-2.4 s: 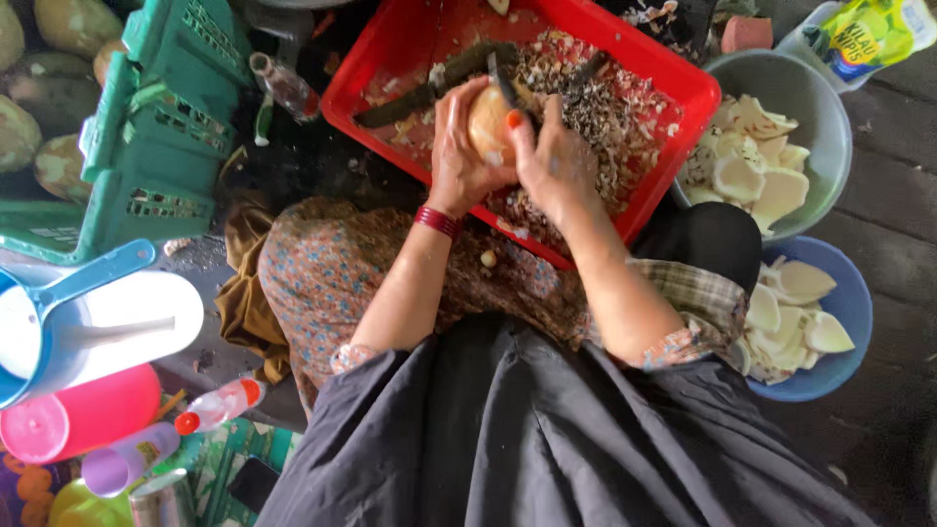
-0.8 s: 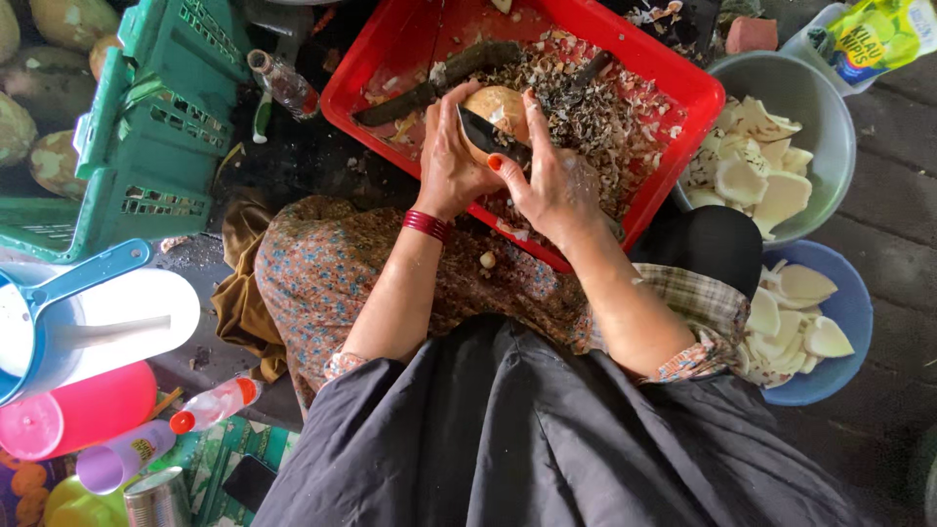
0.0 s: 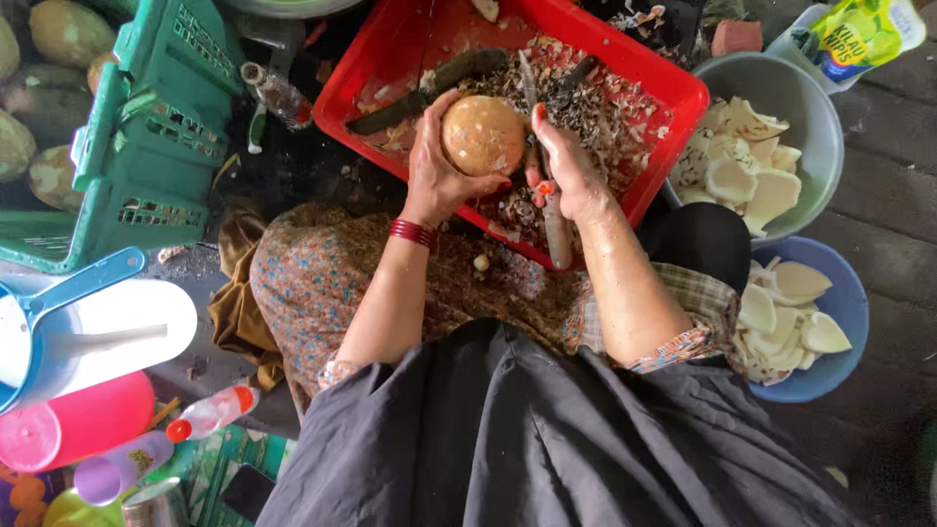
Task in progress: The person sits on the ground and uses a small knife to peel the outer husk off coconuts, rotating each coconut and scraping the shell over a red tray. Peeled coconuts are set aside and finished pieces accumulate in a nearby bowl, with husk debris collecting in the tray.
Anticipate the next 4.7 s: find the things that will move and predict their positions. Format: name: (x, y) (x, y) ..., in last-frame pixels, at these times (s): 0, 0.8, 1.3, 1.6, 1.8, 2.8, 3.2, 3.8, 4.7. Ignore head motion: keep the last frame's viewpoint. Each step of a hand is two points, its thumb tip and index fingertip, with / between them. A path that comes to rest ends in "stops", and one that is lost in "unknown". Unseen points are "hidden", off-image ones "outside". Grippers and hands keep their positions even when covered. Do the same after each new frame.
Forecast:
knife with pale wooden handle: (543, 158) (510, 106) (501, 132) (543, 168) (550, 154) (509, 95) (488, 114) (559, 177) (584, 80)
right hand: (544, 109)/(530, 128) (517, 118)/(522, 132) (493, 126)/(528, 103) (548, 99)/(529, 125) (550, 100)/(535, 140) (509, 105)/(527, 105) (503, 129)/(528, 115) (544, 103)/(523, 122) (562, 148)/(552, 146)

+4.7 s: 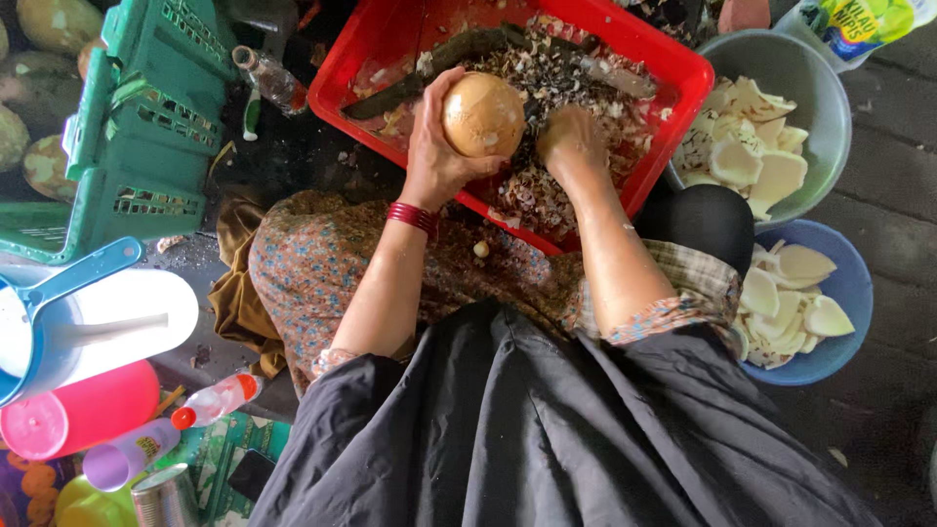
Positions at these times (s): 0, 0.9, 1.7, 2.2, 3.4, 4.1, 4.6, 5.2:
round tan coconut: (482, 116) (499, 132) (497, 146) (497, 146) (496, 122) (494, 132) (492, 133) (491, 125)
small black-handled peeling knife: hidden (566, 75) (594, 33) (572, 26) (472, 128) (502, 102) (524, 83) (514, 96)
left hand: (509, 162)/(458, 72) (523, 172)/(473, 84) (561, 78)/(549, 73) (560, 67)/(547, 65) (512, 157)/(484, 90) (511, 164)/(500, 88) (514, 167)/(485, 89) (512, 166)/(495, 93)
right hand: (563, 131)/(554, 129) (573, 54)/(559, 58) outside (588, 24)/(570, 18) (511, 126)/(514, 103) (517, 118)/(512, 104) (525, 121)/(514, 115) (521, 128)/(524, 104)

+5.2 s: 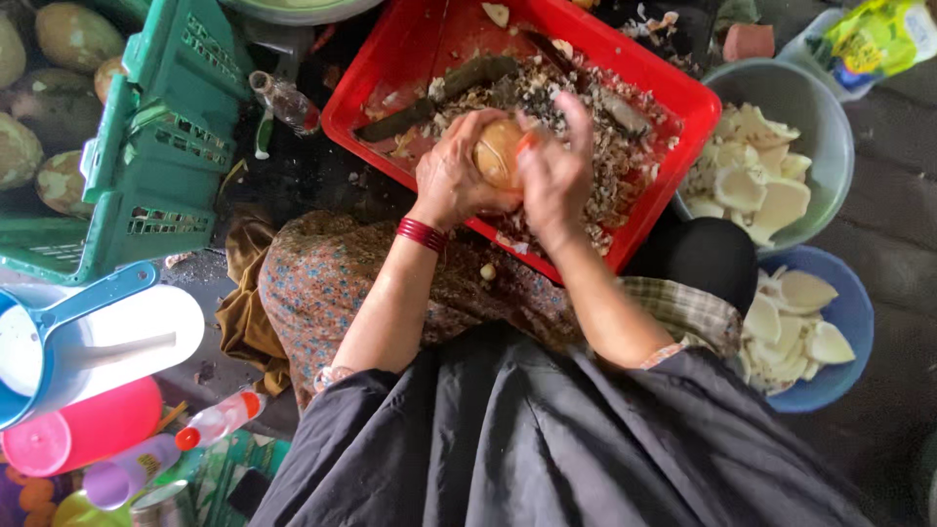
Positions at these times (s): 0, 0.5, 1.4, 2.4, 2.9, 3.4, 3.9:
round tan coconut: (501, 154) (507, 152) (506, 170) (502, 178) (509, 162) stops
small black-handled peeling knife: (524, 126) (473, 166) (536, 118) hidden hidden (530, 115) (529, 118)
left hand: (520, 194)/(506, 123) (523, 191)/(497, 117) (506, 215)/(512, 123) (523, 209)/(510, 133) (529, 198)/(507, 121) (521, 212)/(512, 131) (522, 200)/(511, 125)
right hand: (529, 158)/(533, 134) (515, 166)/(517, 147) (546, 118)/(532, 119) (530, 148)/(527, 134) (529, 158)/(526, 144) (533, 136)/(532, 121) (533, 136)/(522, 141)

